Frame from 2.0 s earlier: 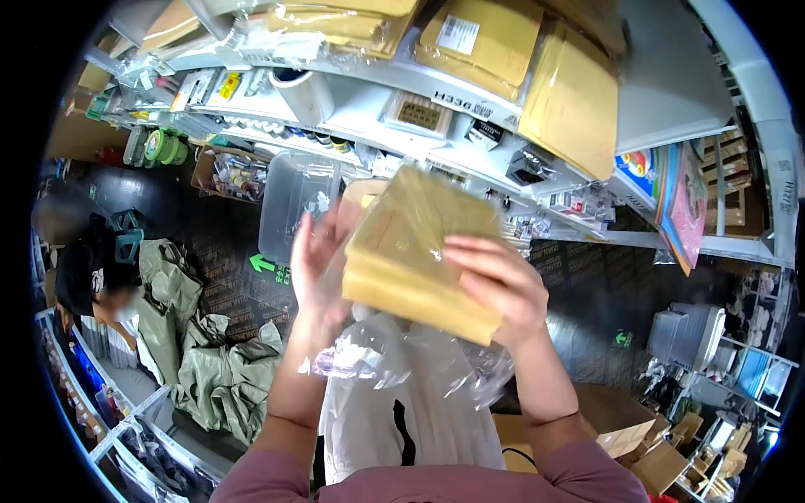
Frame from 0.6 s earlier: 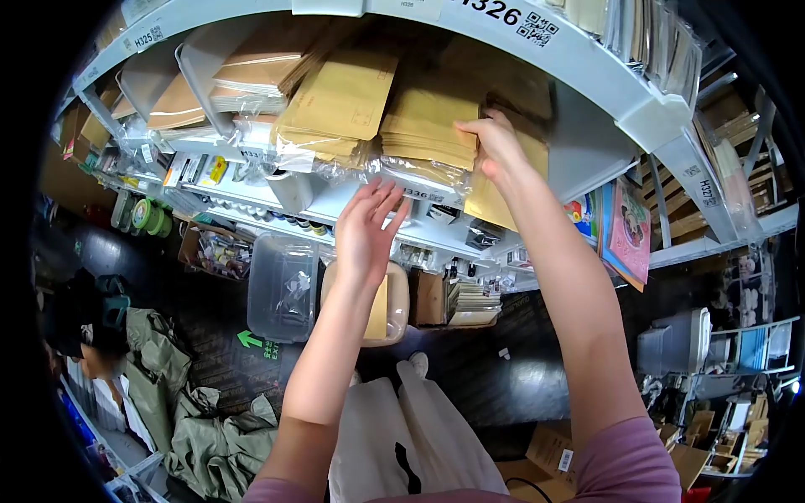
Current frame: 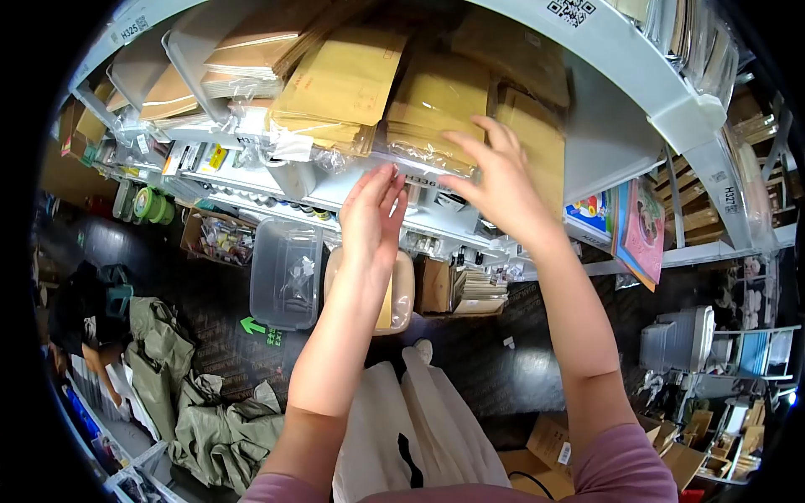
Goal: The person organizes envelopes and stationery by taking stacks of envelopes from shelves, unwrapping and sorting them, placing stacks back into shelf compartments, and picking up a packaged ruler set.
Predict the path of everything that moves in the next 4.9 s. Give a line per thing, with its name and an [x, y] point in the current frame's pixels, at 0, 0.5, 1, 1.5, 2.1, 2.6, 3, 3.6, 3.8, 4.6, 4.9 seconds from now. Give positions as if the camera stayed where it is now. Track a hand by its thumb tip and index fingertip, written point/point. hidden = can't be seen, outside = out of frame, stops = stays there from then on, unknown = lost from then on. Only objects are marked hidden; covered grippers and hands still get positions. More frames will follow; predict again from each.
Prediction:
stack of large loose yellow envelopes: [385, 302] [385, 302] [385, 302] [365, 281] [359, 282] [394, 306] [572, 358] [467, 102] [449, 86] [435, 69] [419, 51]
left hand: [382, 166]/[383, 167] [381, 187]/[382, 186] [327, 291]/[323, 290] [354, 300]/[349, 293] [347, 299]/[346, 295] [374, 321]/[365, 304] [467, 303]/[445, 272] [368, 197]/[375, 190] [360, 199]/[368, 190] [291, 174]/[297, 166] [237, 151]/[265, 156]
right hand: [451, 174]/[456, 129] [440, 205]/[421, 175] [405, 301]/[408, 287] [379, 295]/[384, 293] [368, 294]/[378, 291] [407, 321]/[411, 305] [515, 323]/[509, 288] [501, 100]/[481, 108] [479, 76]/[475, 87] [461, 86]/[489, 61] [374, 121]/[352, 94]

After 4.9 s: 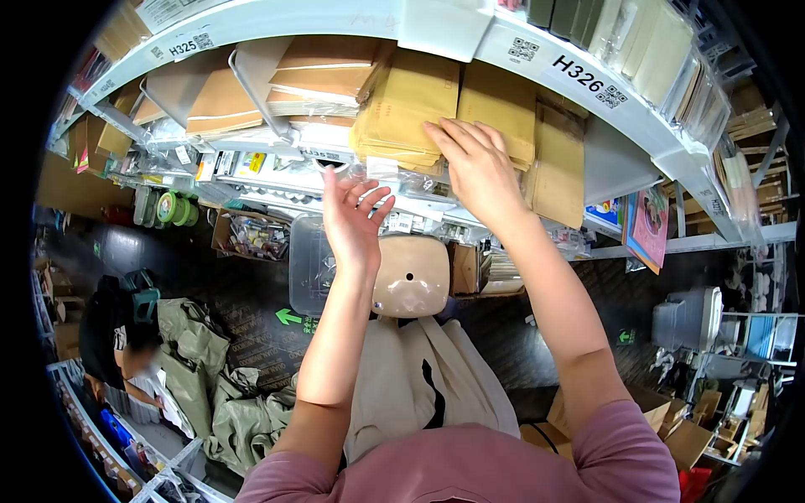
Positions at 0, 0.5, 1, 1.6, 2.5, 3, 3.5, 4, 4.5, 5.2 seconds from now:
small yellow envelope pack in plastic with white label: [396, 153] [414, 119] [406, 113] [420, 95] [423, 128] [408, 108] [419, 93] [386, 83] [406, 90] [409, 111]
single yellow envelope: [413, 103] [438, 88] [417, 92] [417, 92] [417, 92] [455, 109] [525, 159] [481, 186] [437, 138] hidden
left hand: [337, 175]/[358, 177] [410, 168]/[407, 162] [391, 147]/[394, 143] [367, 176]/[377, 149] [390, 107]/[395, 125] [392, 106]/[390, 121] [379, 95]/[384, 102] [355, 89]/[383, 94] [355, 99]/[366, 105] [365, 116]/[353, 142]
right hand: [455, 154]/[437, 132] [470, 126]/[466, 113] [430, 181]/[423, 128] [450, 118]/[452, 115] [430, 188]/[436, 149] [481, 130]/[494, 115] [546, 195]/[547, 170] [508, 208]/[503, 185] [439, 135]/[443, 113] [444, 178]/[445, 165]

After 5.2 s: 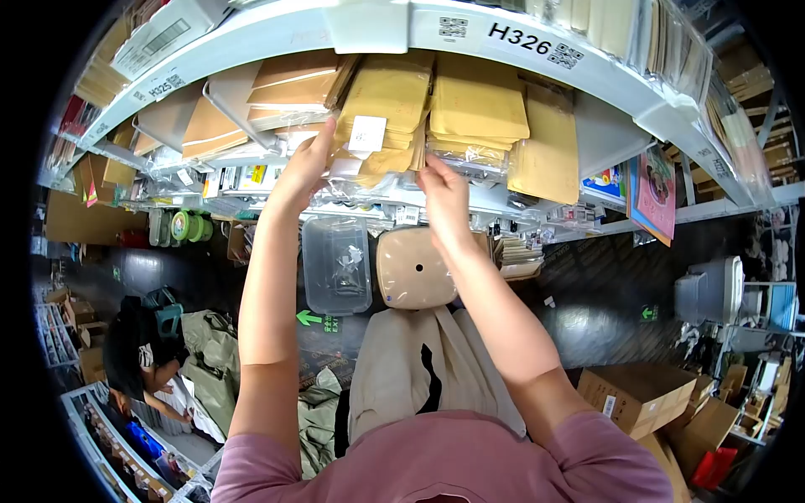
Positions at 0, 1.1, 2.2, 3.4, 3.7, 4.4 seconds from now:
small yellow envelope pack in plastic with white label: [384, 107] [382, 102] [404, 296] [414, 275] [406, 272] [417, 279]
stack of small loose yellow envelopes: [392, 157] [377, 153] [421, 282] [413, 259] [410, 257] [416, 260]
left hand: [333, 120]/[332, 145] [335, 132]/[342, 135] [419, 305]/[407, 284] [402, 281]/[388, 250] [402, 279]/[385, 248] [410, 284]/[391, 254]
right hand: [420, 168]/[424, 155] [398, 99]/[398, 112] [434, 315]/[447, 291] [431, 283]/[438, 250] [408, 289]/[409, 259] [448, 265]/[444, 252]

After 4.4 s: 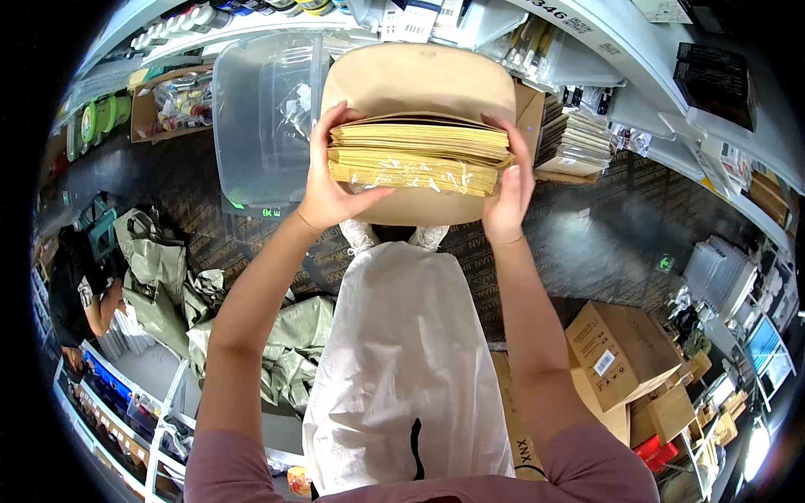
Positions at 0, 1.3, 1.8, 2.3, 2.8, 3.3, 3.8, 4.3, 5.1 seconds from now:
small yellow envelope pack in plastic with white label: [413, 172] [414, 174] [410, 184] [477, 186] [475, 92] [460, 110] stops
stack of small loose yellow envelopes: [420, 136] [423, 140] [421, 126] [339, 83] [364, 142] [382, 181] [386, 175] [386, 182] [390, 172]
left hand: [393, 188]/[344, 104] [384, 193]/[376, 120] [384, 152]/[379, 109] [279, 110]/[267, 89] [304, 153]/[293, 125] [347, 186]/[341, 137] [350, 194]/[332, 137] [333, 156]/[328, 144] [306, 163]/[331, 137]
right hand: [516, 167]/[501, 120] [465, 205]/[476, 168] [454, 199]/[453, 189] [515, 210]/[521, 192] [491, 142]/[523, 71] [428, 205]/[443, 173] [412, 216]/[453, 165] [455, 181]/[455, 171] [454, 190]/[466, 165]

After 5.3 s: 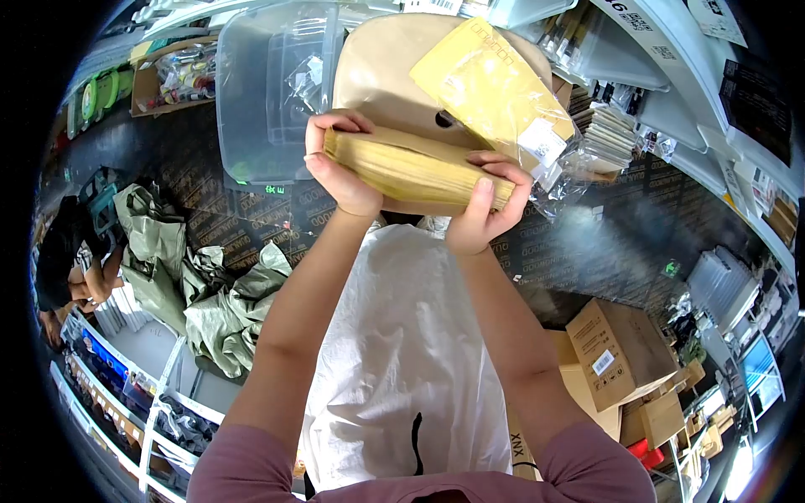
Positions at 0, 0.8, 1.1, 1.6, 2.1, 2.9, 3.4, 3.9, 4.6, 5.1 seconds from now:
small yellow envelope pack in plastic with white label: [492, 92] [492, 92] [492, 92] [492, 92] [515, 105] [640, 154] [672, 165] [668, 150] [631, 91] [531, 94]
left hand: [305, 158]/[354, 126] [346, 103]/[347, 106] [370, 160]/[357, 115] [412, 113]/[399, 78] [473, 99]/[432, 71] [588, 148]/[591, 95] [613, 111]/[616, 98] [586, 55]/[578, 22] [303, 144]/[287, 142] [358, 168]/[330, 143]
right hand: [480, 182]/[491, 162] [446, 182]/[467, 160] [455, 185]/[475, 163] [560, 113]/[589, 84] [520, 109]/[531, 76] [618, 165]/[646, 129] [650, 155]/[652, 150] [632, 138]/[691, 97] [615, 115]/[631, 89] [560, 115]/[572, 111]

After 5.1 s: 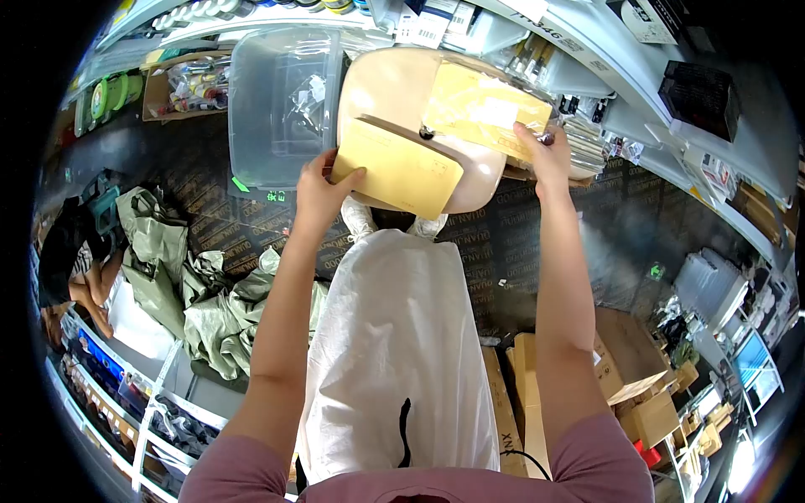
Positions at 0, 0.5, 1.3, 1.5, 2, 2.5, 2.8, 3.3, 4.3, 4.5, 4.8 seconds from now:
small yellow envelope pack in plastic with white label: [487, 111] [515, 104] [515, 104] [520, 98] [531, 88] [613, 157] hidden hidden hidden hidden hidden
stack of small loose yellow envelopes: [396, 167] [401, 172] [504, 136] [506, 119] [505, 119] [528, 152] [639, 467] hidden hidden hidden hidden
left hand: [358, 171]/[334, 152] [356, 167]/[342, 155] [454, 130]/[440, 124] [459, 107]/[441, 105] [461, 110]/[430, 97] [491, 148]/[462, 120] outside/[571, 418] unknown
right hand: [518, 126]/[533, 122] [453, 194]/[473, 179] [545, 160]/[544, 147] [541, 135]/[542, 129] [543, 130]/[558, 124] [572, 181]/[568, 161] [640, 427]/[659, 355] unknown

